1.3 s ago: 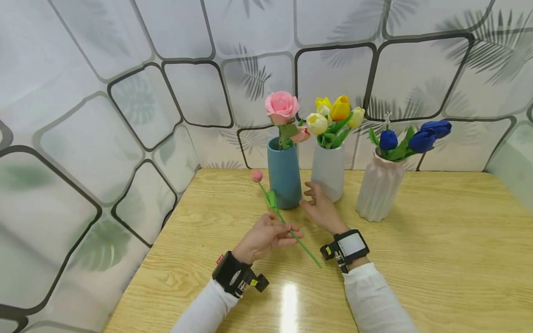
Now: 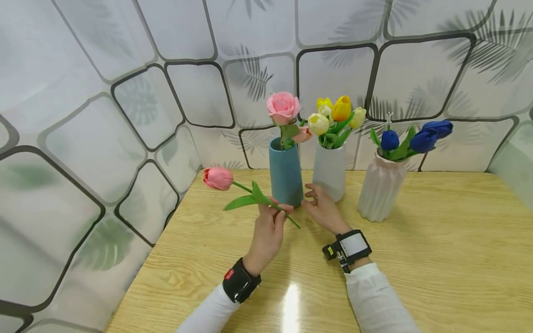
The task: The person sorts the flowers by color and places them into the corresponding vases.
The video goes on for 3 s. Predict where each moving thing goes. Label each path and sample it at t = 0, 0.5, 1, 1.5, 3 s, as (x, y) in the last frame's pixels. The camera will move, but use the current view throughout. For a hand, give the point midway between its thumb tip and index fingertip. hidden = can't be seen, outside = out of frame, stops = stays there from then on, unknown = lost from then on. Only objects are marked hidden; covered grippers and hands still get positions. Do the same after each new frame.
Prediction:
pink artificial tulip: (256, 194) (258, 211) (244, 189) (238, 135) (267, 140)
left hand: (281, 204) (279, 195) (256, 163) (265, 137) (271, 154)
right hand: (304, 192) (299, 187) (293, 171) stops

